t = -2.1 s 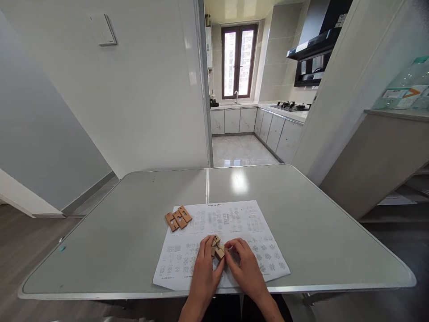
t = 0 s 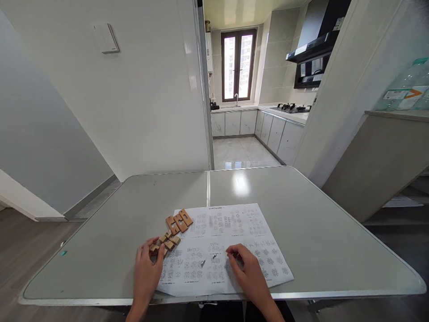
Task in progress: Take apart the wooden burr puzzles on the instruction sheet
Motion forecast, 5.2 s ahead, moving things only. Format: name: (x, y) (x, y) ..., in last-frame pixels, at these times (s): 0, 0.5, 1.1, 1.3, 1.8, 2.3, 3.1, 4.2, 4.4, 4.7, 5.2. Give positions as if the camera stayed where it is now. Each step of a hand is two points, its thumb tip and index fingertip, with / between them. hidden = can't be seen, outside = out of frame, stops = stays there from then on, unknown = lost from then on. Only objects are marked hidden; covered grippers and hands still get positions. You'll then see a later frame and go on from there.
left hand: (162, 244)/(158, 239) (159, 248)/(155, 242) (154, 249)/(153, 248) (154, 250)/(154, 248) stops

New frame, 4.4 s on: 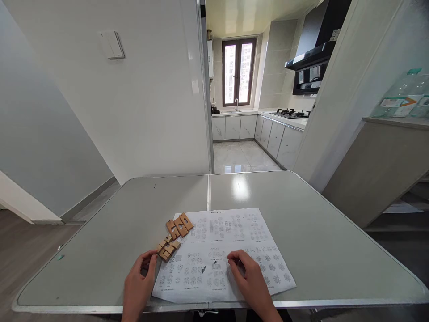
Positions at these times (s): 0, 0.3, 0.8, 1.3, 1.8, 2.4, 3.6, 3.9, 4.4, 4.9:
flat wooden plank with side notch: (173, 229) (173, 229) (173, 229) (173, 229) (173, 229) (173, 229) (173, 229) (181, 228) (193, 226) (219, 247)
flat wooden plank with cross-shaped slot: (181, 226) (181, 226) (181, 226) (181, 226) (181, 226) (181, 226) (181, 226) (181, 224) (200, 225) (227, 255)
flat wooden plank with straight slot: (186, 221) (186, 221) (186, 221) (186, 221) (186, 221) (186, 221) (186, 221) (187, 221) (206, 226) (232, 254)
left hand: (156, 255)/(156, 255) (155, 255)/(156, 254) (156, 255)/(156, 254) (156, 255)/(157, 254) (156, 255)/(157, 254) (157, 256)/(157, 255) (175, 240)/(168, 232) (187, 231)/(182, 218) (207, 240)/(205, 226) (227, 271)/(230, 245)
right hand: (231, 260)/(227, 263) (231, 260)/(227, 263) (231, 260)/(227, 263) (231, 260)/(228, 264) (231, 260)/(228, 263) (231, 260)/(228, 263) (232, 261)/(228, 263) (232, 260)/(228, 263) (232, 260)/(228, 262) (235, 257)/(232, 249)

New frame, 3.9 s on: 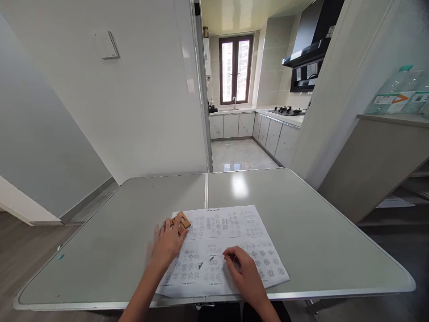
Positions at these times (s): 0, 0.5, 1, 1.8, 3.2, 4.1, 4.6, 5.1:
flat wooden plank with side notch: (178, 227) (190, 225) (215, 244) (211, 249) (212, 252) (228, 270) (227, 275) (229, 286)
flat wooden plank with cross-shaped slot: (178, 223) (197, 224) (221, 251) (220, 254) (229, 266) stops
flat wooden plank with straight slot: (184, 220) (203, 224) (227, 251) (229, 255) (230, 254) (243, 269) (239, 277) (237, 287)
left hand: (184, 229)/(180, 217) (204, 238)/(202, 224) (223, 267)/(226, 242) (210, 257)/(208, 247) (205, 253)/(204, 249) (218, 265)/(222, 263) (220, 269)/(223, 268) (223, 272)/(225, 288)
right hand: (228, 257)/(224, 259) (228, 256)/(224, 258) (231, 254)/(227, 246) (227, 265)/(232, 243) (229, 268)/(234, 245) (242, 296)/(248, 259) (240, 305)/(242, 264) (241, 320)/(234, 272)

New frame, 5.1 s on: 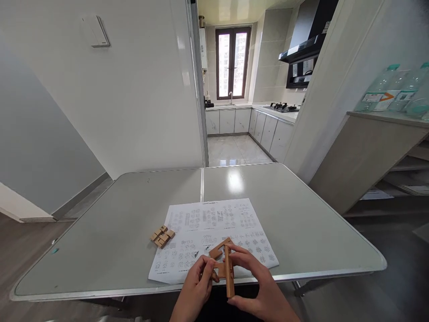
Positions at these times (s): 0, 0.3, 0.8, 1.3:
flat wooden plank with side notch: (222, 270) (229, 271) (230, 270) (217, 248)
flat wooden plank with straight slot: (229, 271) (225, 273) (233, 272) (215, 252)
left hand: (217, 259)/(218, 273) (221, 258)/(221, 272) (228, 264)/(226, 271) (214, 253)/(215, 254)
right hand: (233, 299)/(227, 259) (232, 299)/(225, 258) (238, 298)/(231, 258) (234, 268)/(232, 244)

